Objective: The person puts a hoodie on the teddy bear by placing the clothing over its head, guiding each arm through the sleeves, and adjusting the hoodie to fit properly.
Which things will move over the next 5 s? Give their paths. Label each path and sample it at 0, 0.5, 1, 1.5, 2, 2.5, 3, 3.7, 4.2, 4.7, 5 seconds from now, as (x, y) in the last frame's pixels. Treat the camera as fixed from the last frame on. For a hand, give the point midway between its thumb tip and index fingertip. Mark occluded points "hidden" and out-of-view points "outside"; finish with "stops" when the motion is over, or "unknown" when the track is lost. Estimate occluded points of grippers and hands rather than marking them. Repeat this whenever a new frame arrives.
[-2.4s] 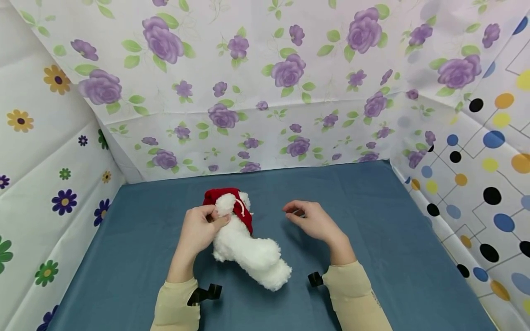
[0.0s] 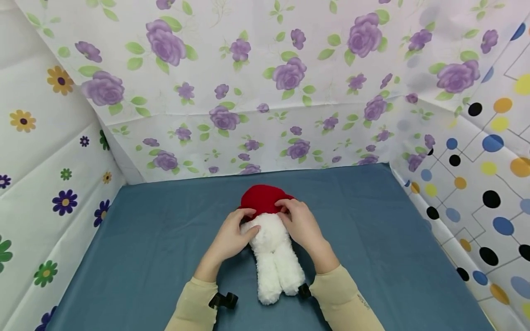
white teddy bear: (270, 234) (272, 237) (274, 241) (273, 247) (274, 247) (271, 241) (269, 241) (270, 248) stops
small red hoodie: (264, 200) (265, 203) (267, 207) (269, 214) stops
left hand: (254, 219) (259, 227) (262, 232) (261, 238) (258, 241) (251, 235) (249, 234) (254, 244) (253, 246) (253, 245) (254, 239)
right hand: (274, 210) (275, 214) (270, 229) (277, 240) (282, 242) (279, 232) (276, 234) (280, 242) stops

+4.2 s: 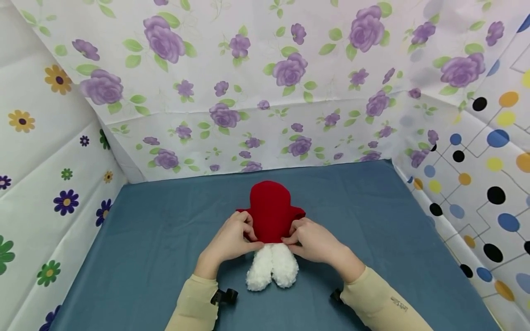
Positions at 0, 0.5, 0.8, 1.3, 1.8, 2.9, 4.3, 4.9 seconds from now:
left hand: (255, 244) (255, 243) (256, 237) (251, 219) (253, 202) (263, 207) (266, 215) (264, 220)
right hand: (281, 243) (281, 242) (281, 240) (278, 219) (270, 200) (274, 203) (274, 209) (270, 207)

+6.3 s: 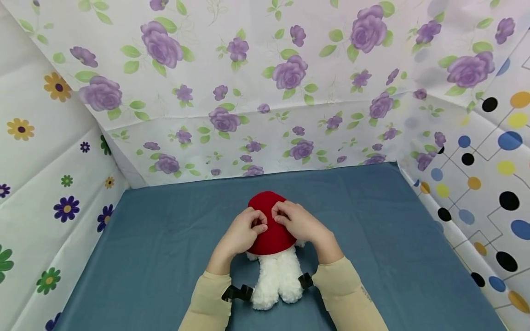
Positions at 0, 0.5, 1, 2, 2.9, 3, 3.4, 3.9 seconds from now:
left hand: (263, 226) (264, 226) (263, 213) (262, 221) (260, 222) (260, 222) (260, 216) (260, 218)

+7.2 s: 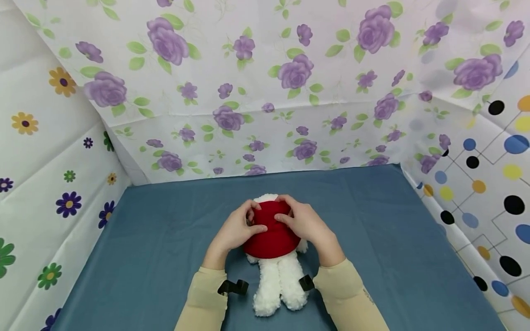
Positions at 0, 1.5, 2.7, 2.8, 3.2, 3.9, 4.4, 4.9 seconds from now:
left hand: (261, 218) (263, 217) (262, 218) (261, 217) (240, 208) (247, 230) (258, 233) (258, 228)
right hand: (273, 208) (282, 215) (274, 220) (274, 218) (285, 201) (300, 204) stops

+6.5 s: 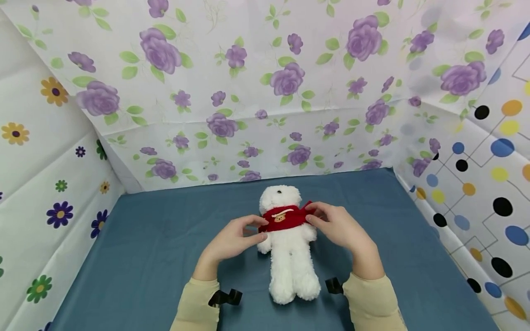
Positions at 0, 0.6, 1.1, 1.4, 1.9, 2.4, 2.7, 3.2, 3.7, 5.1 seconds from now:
white teddy bear: (288, 239) (288, 238) (273, 243) (260, 254) stops
small red hoodie: (283, 218) (287, 216) (274, 220) (264, 229) (270, 228) (272, 227) (272, 227) (274, 230) stops
left hand: (265, 227) (270, 230) (251, 232) (251, 230) (262, 225) (264, 229) (266, 230) stops
right hand: (301, 214) (301, 223) (286, 230) (274, 238) stops

